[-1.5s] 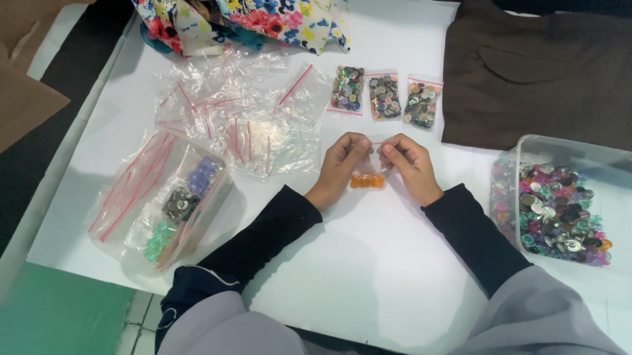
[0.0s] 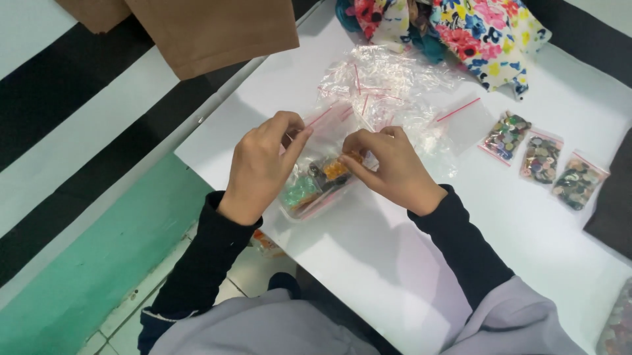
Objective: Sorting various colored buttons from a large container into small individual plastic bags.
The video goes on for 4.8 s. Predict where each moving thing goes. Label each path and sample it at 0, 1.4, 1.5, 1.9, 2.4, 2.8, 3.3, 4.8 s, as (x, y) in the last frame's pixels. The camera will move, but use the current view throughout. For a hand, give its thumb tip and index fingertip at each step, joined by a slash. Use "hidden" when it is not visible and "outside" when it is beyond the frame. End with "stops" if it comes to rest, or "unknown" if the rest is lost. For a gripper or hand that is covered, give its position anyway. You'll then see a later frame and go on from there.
small zip bag of orange buttons: (335, 166) (336, 177) (331, 180) (330, 178) (335, 182) stops
left hand: (307, 134)/(301, 127) (320, 185)/(316, 172) (314, 181)/(309, 175) (307, 178)/(310, 163) (385, 207)/(383, 205) (430, 241)/(428, 225) (536, 277)/(545, 260) outside
right hand: (339, 160)/(343, 153) (343, 165)/(332, 158) (337, 172)/(328, 163) (338, 168)/(330, 158) (392, 159)/(383, 154) (436, 222)/(430, 214) (555, 279)/(576, 256) outside

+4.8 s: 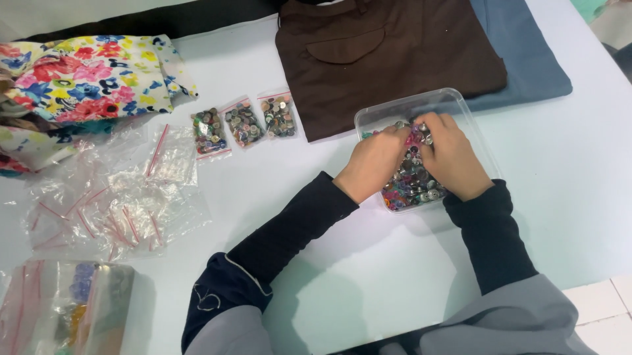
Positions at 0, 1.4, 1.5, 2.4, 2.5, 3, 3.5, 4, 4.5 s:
pink button: hidden hidden hidden hidden hidden (310, 150) (301, 190) stops
pink button: hidden hidden hidden hidden hidden (388, 176) (315, 188) (320, 180) (319, 178)
left hand: (400, 149)/(405, 138) (387, 154)/(393, 148) (389, 154)/(397, 143) (400, 147)/(406, 146) (402, 147)/(404, 145) (314, 153)/(313, 140) (301, 194)/(303, 186) (310, 189)/(307, 183) (304, 188)/(303, 181)
right hand: (423, 146)/(415, 123) (424, 139)/(414, 135) (427, 136)/(416, 129) (413, 169)/(412, 164) (411, 165)/(410, 157) (377, 180)/(384, 170) (316, 193)/(312, 184) (318, 184)/(321, 177) (319, 184)/(321, 176)

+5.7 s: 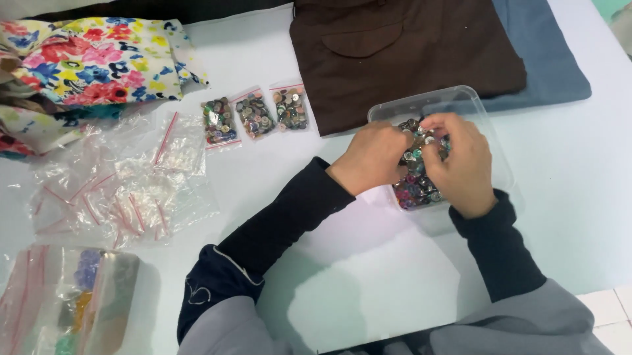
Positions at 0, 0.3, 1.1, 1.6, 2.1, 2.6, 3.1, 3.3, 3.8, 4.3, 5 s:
pink button: hidden hidden hidden hidden hidden hidden (307, 174) (307, 174) (270, 189) (250, 199) (250, 199)
pink button: hidden hidden hidden hidden hidden (411, 120) (324, 133) (283, 166) (255, 182) (269, 182) (290, 181)
left hand: (399, 169)/(399, 151) (389, 156)/(389, 154) (386, 127)/(392, 126) (390, 140)/(391, 138) (393, 142)/(392, 144) (417, 125)/(419, 103) (333, 139)/(331, 127) (282, 170)/(285, 163) (261, 192)/(264, 176) (270, 195)/(269, 177) (302, 186)/(298, 172)
right hand: (433, 144)/(424, 130) (412, 158)/(401, 151) (395, 163)/(390, 157) (395, 169)/(394, 157) (393, 168)/(390, 161) (415, 129)/(415, 119) (372, 178)/(361, 171) (318, 220)/(309, 215) (290, 186)/(283, 181) (299, 184)/(288, 171) (335, 174)/(327, 167)

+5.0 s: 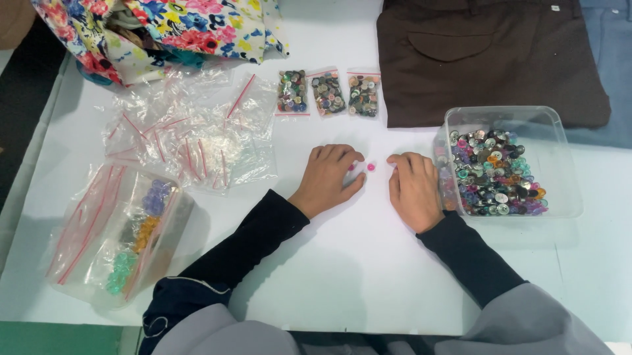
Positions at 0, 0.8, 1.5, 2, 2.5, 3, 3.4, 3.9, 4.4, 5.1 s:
pink button: (370, 167) (371, 168) (384, 167) (394, 166) stops
pink button: (394, 166) hidden hidden (413, 170) stops
pink button: hidden hidden hidden hidden hidden hidden (439, 108) (376, 167) hidden hidden
pink button: hidden hidden hidden hidden hidden (499, 137) (521, 143) (404, 167) (402, 167) (400, 171)
left hand: (363, 175)/(362, 161) (346, 172)/(348, 165) (453, 143)/(462, 147) (458, 149)/(461, 154) (454, 148)/(456, 150) (483, 136)/(479, 133) (440, 114)/(431, 109) (367, 181)/(368, 173) (371, 186)/(375, 153) (376, 179)/(379, 164)
right hand: (396, 171)/(390, 162) (371, 172)/(372, 163) (511, 141)/(500, 130) (470, 163)/(469, 158) (480, 165)/(481, 162) (497, 144)/(496, 131) (517, 145)/(538, 130) (405, 182)/(398, 174) (404, 179)/(398, 158) (400, 174)/(396, 161)

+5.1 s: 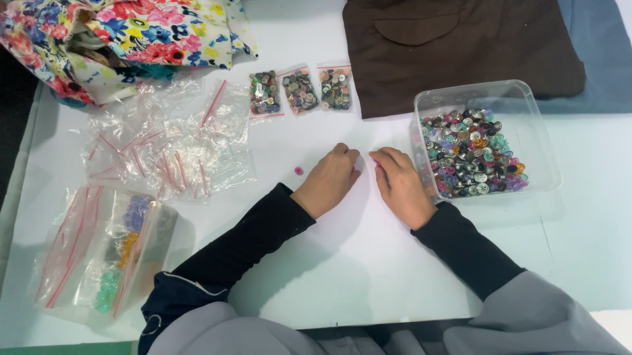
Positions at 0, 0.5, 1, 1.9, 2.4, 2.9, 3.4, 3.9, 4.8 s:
pink button: hidden hidden hidden hidden (309, 153) (303, 176) (304, 169) (305, 162) (301, 166)
left hand: (354, 173)/(355, 158) (371, 169)/(374, 141) (440, 159)/(440, 160) (439, 114)/(435, 113) (307, 161)/(312, 149) (298, 182)/(301, 173) (299, 182)/(306, 176) (301, 182)/(306, 176) (303, 166)/(309, 139)
right hand: (376, 166)/(370, 153) (377, 189)/(375, 178) (450, 176)/(453, 171) (512, 117)/(499, 107) (346, 197)/(340, 191) (330, 176)/(322, 170) (330, 178)/(317, 172) (332, 179)/(317, 169) (344, 176)/(334, 159)

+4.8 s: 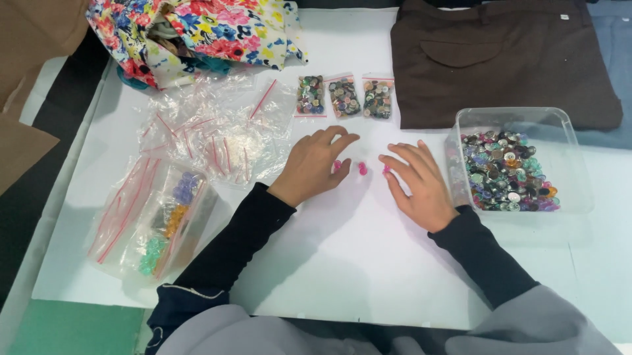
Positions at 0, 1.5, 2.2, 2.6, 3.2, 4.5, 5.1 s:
left hand: (347, 161)/(356, 137) (497, 131)/(502, 126) (472, 159)/(468, 162) (473, 155)/(470, 164) (472, 155)/(470, 162) (486, 171)/(485, 172) (488, 126)/(504, 119)
right hand: (385, 174)/(379, 157) (515, 140)/(518, 125) (494, 173)/(497, 161) (499, 185)/(499, 171) (516, 183)/(511, 179) (517, 165)/(519, 165) (514, 141)/(514, 126)

